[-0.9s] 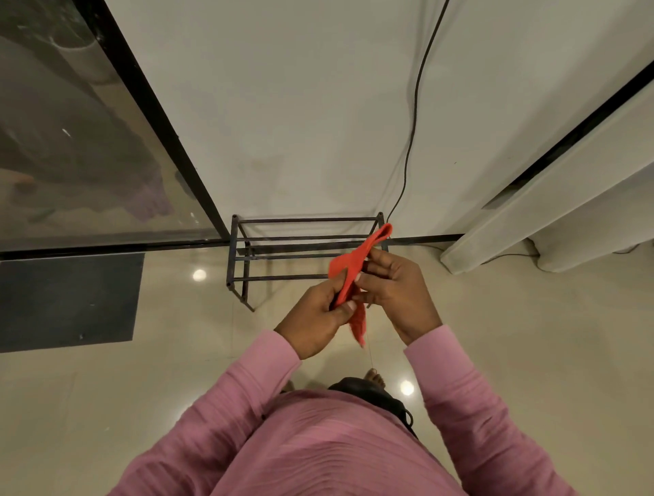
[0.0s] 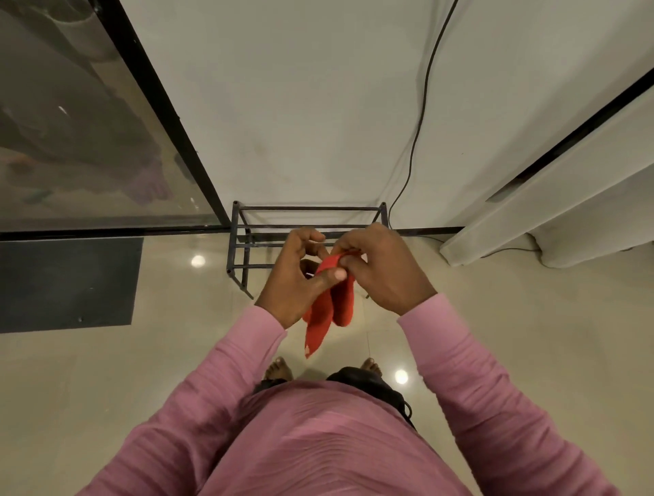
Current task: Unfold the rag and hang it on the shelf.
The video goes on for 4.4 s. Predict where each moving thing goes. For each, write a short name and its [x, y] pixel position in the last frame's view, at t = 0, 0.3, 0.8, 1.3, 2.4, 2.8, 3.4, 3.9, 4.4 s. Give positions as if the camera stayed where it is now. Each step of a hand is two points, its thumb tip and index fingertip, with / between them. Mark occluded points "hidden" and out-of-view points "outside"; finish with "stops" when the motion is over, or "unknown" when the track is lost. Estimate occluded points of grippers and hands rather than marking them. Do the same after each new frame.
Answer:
red rag: [329, 297] [331, 251] [339, 252] [333, 235] [315, 264] [312, 289] [311, 287] [312, 279] [311, 277]
left hand: [343, 271]/[327, 243] [311, 273]/[313, 270] [271, 259]/[265, 251] [251, 225]/[254, 221] [252, 239]/[258, 239] [256, 280]/[262, 280] [258, 309]/[263, 303] [266, 301]/[268, 295] [263, 304]/[269, 293]
right hand: [344, 258]/[331, 257] [366, 220]/[364, 216] [427, 197]/[426, 196] [418, 201]/[416, 204] [388, 237]/[385, 239] [382, 274]/[379, 276] [360, 304]/[356, 299] [358, 296]/[352, 291] [360, 296]/[353, 288]

